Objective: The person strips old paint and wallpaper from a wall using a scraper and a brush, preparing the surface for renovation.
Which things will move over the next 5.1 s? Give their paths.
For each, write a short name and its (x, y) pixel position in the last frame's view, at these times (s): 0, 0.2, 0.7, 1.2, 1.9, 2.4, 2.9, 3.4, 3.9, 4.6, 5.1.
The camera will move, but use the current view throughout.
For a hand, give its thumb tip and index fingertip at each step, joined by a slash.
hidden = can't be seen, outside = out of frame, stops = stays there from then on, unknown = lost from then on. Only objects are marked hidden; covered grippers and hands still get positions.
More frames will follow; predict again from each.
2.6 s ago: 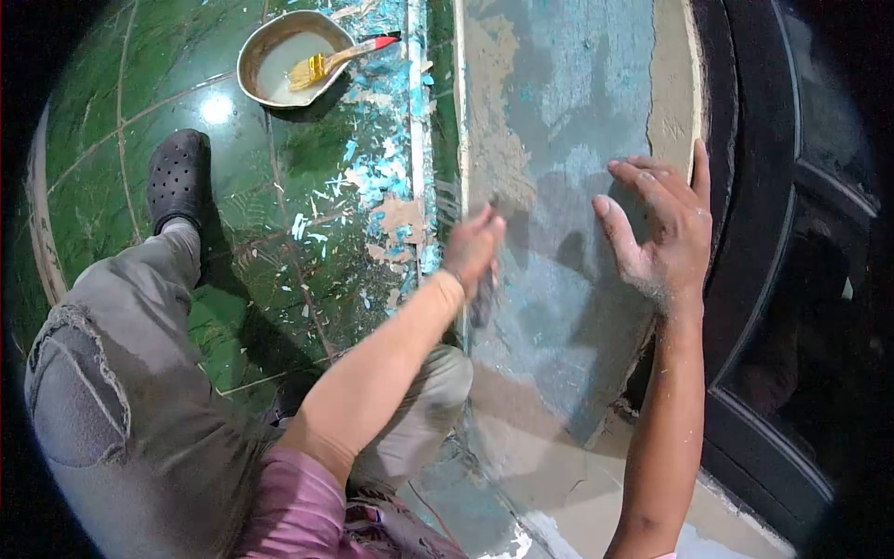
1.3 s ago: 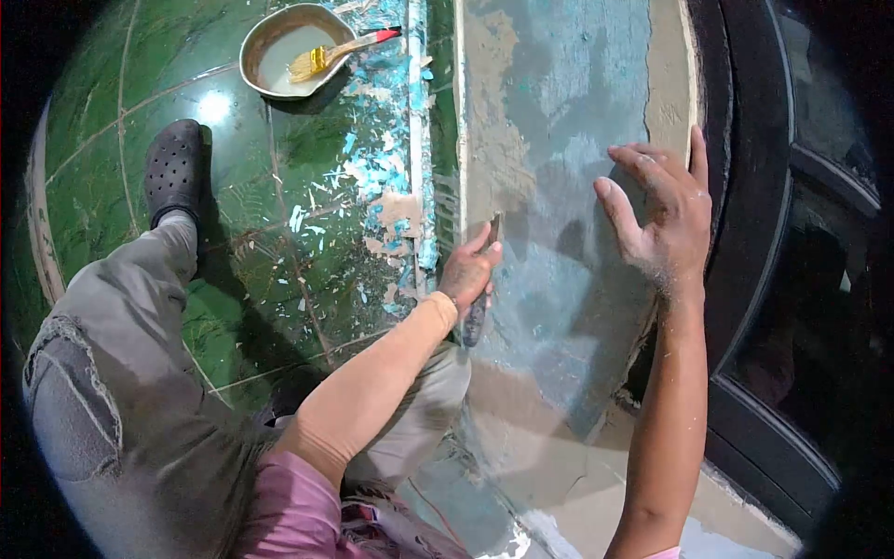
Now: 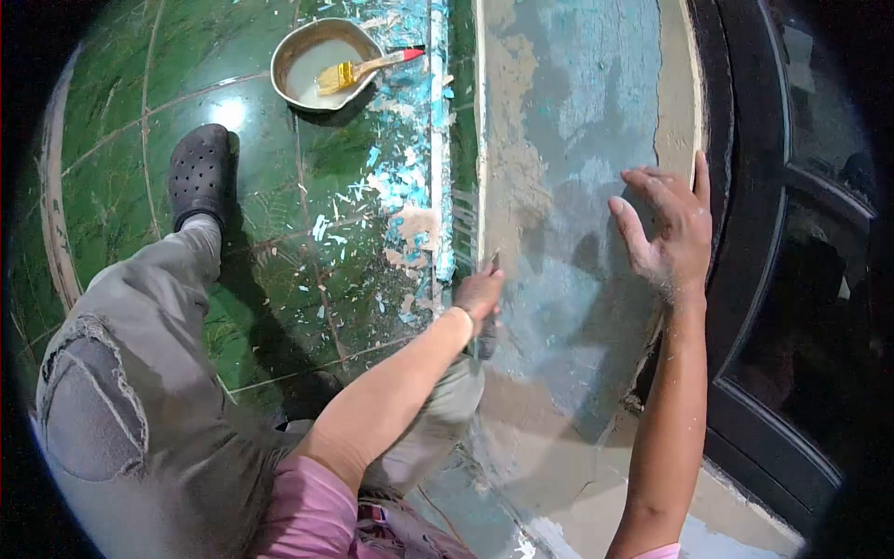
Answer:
metal scraper with dark blue handle: (492, 305) (497, 314) (489, 305) (509, 286) (506, 237) (409, 202) (291, 104) (288, 101) (293, 124) (291, 130) (284, 128)
yellow paintbrush with red-tipped handle: (362, 68) (362, 68) (362, 68) (362, 68) (362, 68) (362, 68) (361, 53) (358, 64) (360, 35) (340, 57) (361, 49)
left hand: (509, 276)/(505, 267) (513, 280)/(507, 271) (509, 278)/(505, 268) (515, 252)/(511, 254) (515, 190)/(514, 192) (413, 151)/(408, 146) (297, 122)/(270, 89) (295, 119)/(273, 89) (291, 108)/(303, 107) (281, 112)/(304, 107) (275, 113)/(293, 108)
right hand: (621, 201)/(633, 179) (619, 202)/(631, 179) (621, 204)/(633, 180) (622, 202)/(634, 181) (623, 204)/(634, 178) (510, 113)/(520, 88) (379, 40)/(392, 34) (379, 53)/(385, 51) (383, 30)/(389, 29) (374, 44)/(380, 43) (377, 47)/(384, 43)

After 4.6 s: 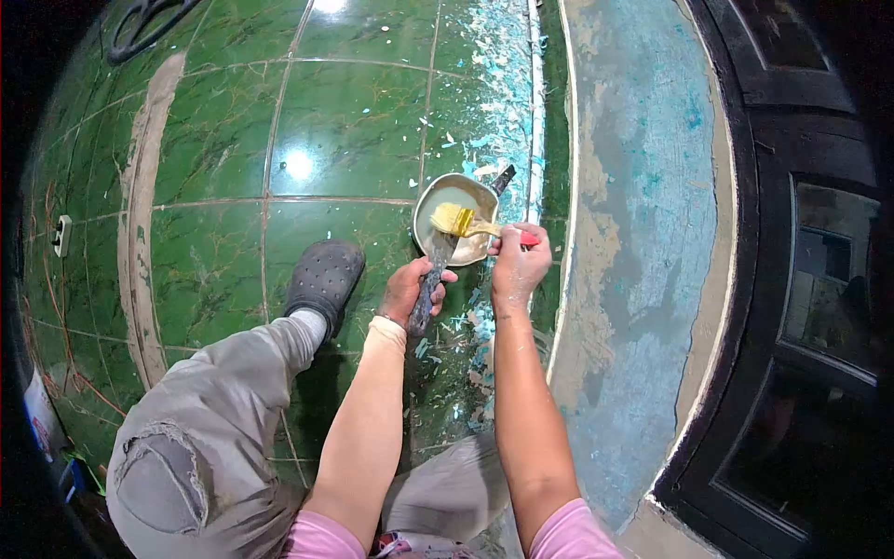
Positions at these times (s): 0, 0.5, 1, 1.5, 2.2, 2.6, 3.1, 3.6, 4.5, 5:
metal scraper with dark blue handle: (432, 279) (423, 274) (429, 287) (423, 292) (417, 284) stops
yellow paintbrush with red-tipped handle: (481, 226) (508, 236) (601, 383) (607, 280) (555, 344) (577, 308) (566, 390) (552, 347) (628, 330) (707, 262)
left hand: (426, 263)/(442, 260) (419, 260)/(430, 255) (427, 276)/(435, 265) (422, 281)/(429, 276) (425, 281)/(429, 270) (426, 279)/(430, 272) (425, 279)/(427, 269) (422, 285)/(426, 275) (427, 294)/(426, 287) (423, 292)/(422, 279)
right hand: (513, 227)/(517, 226) (525, 244)/(530, 241) (607, 380)/(606, 374) (610, 275)/(613, 276) (551, 355)/(552, 356) (579, 324)/(580, 318) (571, 404)/(573, 398) (565, 347)/(570, 350) (635, 338)/(639, 327) (717, 269)/(723, 269)

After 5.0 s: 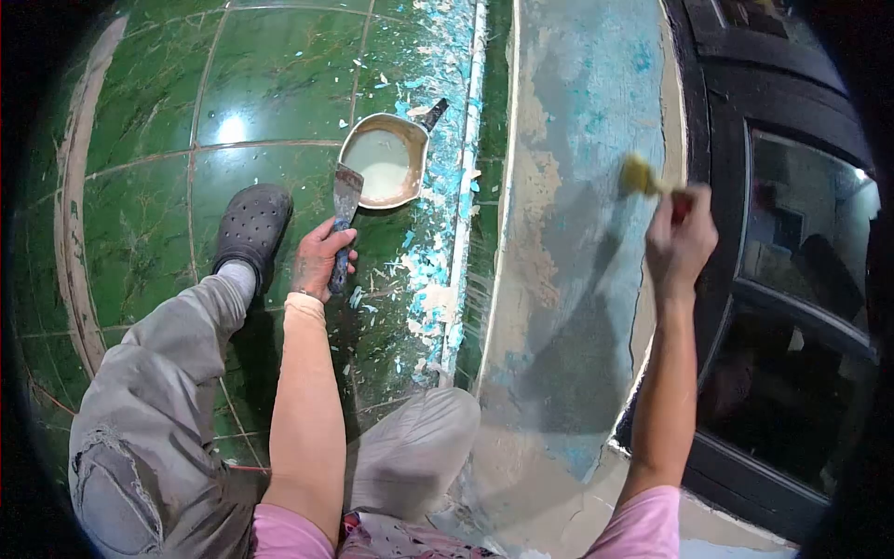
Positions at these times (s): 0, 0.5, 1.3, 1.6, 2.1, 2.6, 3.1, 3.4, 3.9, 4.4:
metal scraper with dark blue handle: (342, 224) (349, 218) (340, 217) (339, 214) (343, 215) (352, 228) (370, 245) (378, 246) (369, 207) (411, 118)
yellow paintbrush with red-tipped handle: (659, 186) (688, 151) (508, 217) (532, 142) (492, 342) (486, 380) (481, 440) (509, 410) (407, 190) (389, 185)
left hand: (351, 230)/(351, 219) (356, 227)/(356, 216) (341, 229)/(341, 212) (339, 228)/(337, 208) (342, 227)/(339, 210) (354, 239)/(348, 218) (376, 256)/(369, 232) (382, 258)/(376, 234) (378, 213)/(363, 190) (406, 135)/(405, 126)
right hand: (670, 196)/(677, 196) (711, 153)/(714, 154) (511, 233)/(507, 224) (538, 149)/(541, 138) (488, 363)/(484, 351) (481, 401)/(480, 390) (473, 450)/(469, 445) (517, 421)/(518, 418) (416, 214)/(425, 213) (390, 209)/(392, 213)

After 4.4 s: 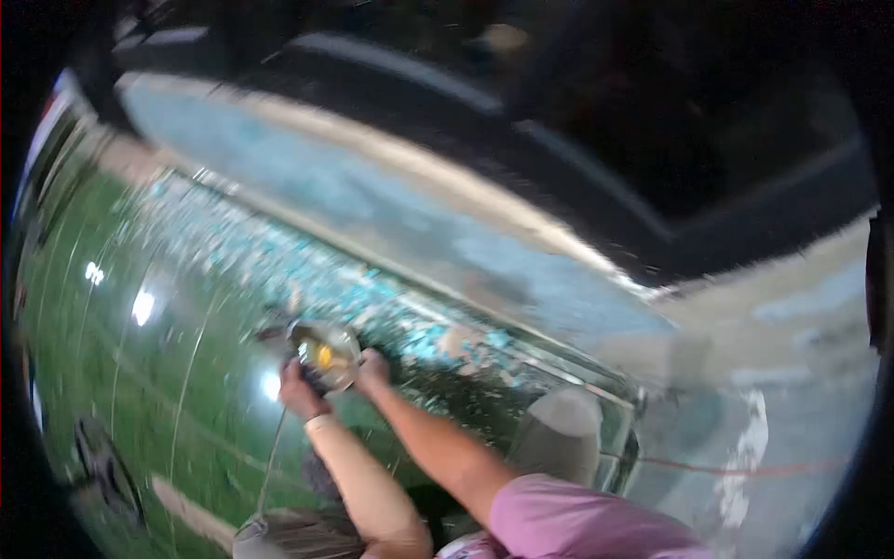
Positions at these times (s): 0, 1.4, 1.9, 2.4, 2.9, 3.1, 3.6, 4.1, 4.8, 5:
metal scraper with dark blue handle: (284, 349) (544, 403) (543, 390) (534, 433) (521, 428) (511, 430) (491, 422) stops
yellow paintbrush with red-tipped handle: (337, 359) (489, 405) (645, 367) (590, 363) (638, 384) (583, 360) (570, 365) (624, 375) (585, 370) (585, 369)
small saucepan with black handle: (326, 355) (477, 417) stops
left hand: (294, 360)/(290, 353) (533, 416)/(537, 403) (530, 410)/(538, 392) (526, 453)/(528, 434) (512, 444)/(516, 427) (500, 447)/(504, 431) (481, 437)/(484, 424) stops
right hand: (354, 366)/(358, 364) (507, 419)/(509, 418) (656, 394)/(658, 393) (614, 385)/(611, 385) (641, 402)/(639, 402) (593, 379)/(593, 380) (586, 381)/(586, 382) (632, 394)/(630, 395) (589, 379)/(590, 382) (595, 382)/(594, 384)

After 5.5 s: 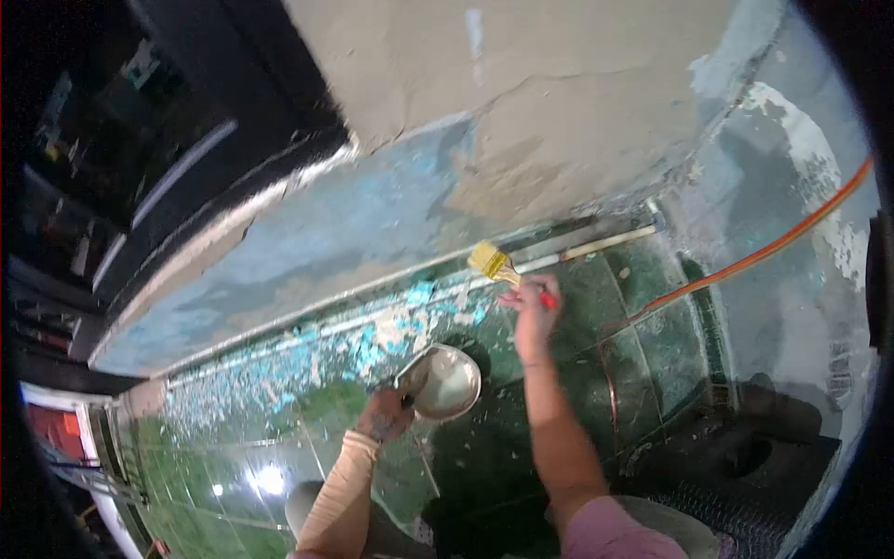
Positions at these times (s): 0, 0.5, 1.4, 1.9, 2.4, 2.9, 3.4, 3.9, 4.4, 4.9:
metal scraper with dark blue handle: (416, 387) (409, 356) (414, 254) (412, 253) (444, 228) (466, 218) (450, 236) (475, 220) (515, 195) (563, 169)
yellow paintbrush with red-tipped handle: (508, 274) (455, 380) stops
left hand: (411, 408)/(411, 397) (408, 387)/(406, 367) (406, 294)/(401, 289) (409, 288)/(401, 298) (434, 256)/(422, 260) (455, 245)/(444, 251) (444, 265)/(434, 275) (470, 251)/(460, 260) (510, 223)/(497, 229) (557, 194)/(544, 196)
right hand: (512, 288)/(516, 291) (465, 349)/(478, 339) (438, 224)/(440, 234) (434, 224)/(438, 237) (472, 202)/(470, 216) (491, 194)/(486, 210) (473, 207)/(474, 221) (497, 197)/(498, 204) (531, 177)/(522, 192) (577, 154)/(565, 162)

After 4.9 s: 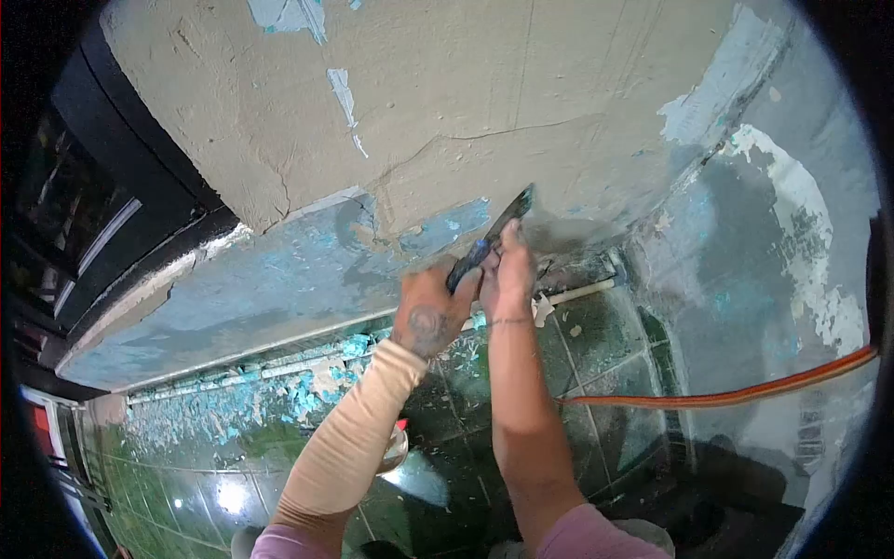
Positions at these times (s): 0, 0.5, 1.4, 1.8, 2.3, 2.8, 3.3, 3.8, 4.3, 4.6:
metal scraper with dark blue handle: (489, 239) (369, 302) (379, 305) (367, 284) (376, 309) (390, 276) (384, 292) (394, 288) (403, 286) (418, 275)
left hand: (474, 273)/(461, 273) (369, 341)/(368, 348) (381, 334)/(385, 347) (370, 316)/(375, 331) (376, 343)/(377, 361) (388, 332)/(386, 339) (387, 331)/(390, 347) (402, 327)/(405, 338) (412, 322)/(415, 328) (419, 310)/(419, 319)
right hand: (511, 219)/(494, 230) (382, 277)/(382, 294) (396, 282)/(392, 288) (383, 254)/(382, 266) (393, 286)/(388, 301) (405, 269)/(402, 286) (398, 269)/(392, 283) (404, 263)/(399, 275) (410, 260)/(411, 271) (435, 245)/(434, 246)

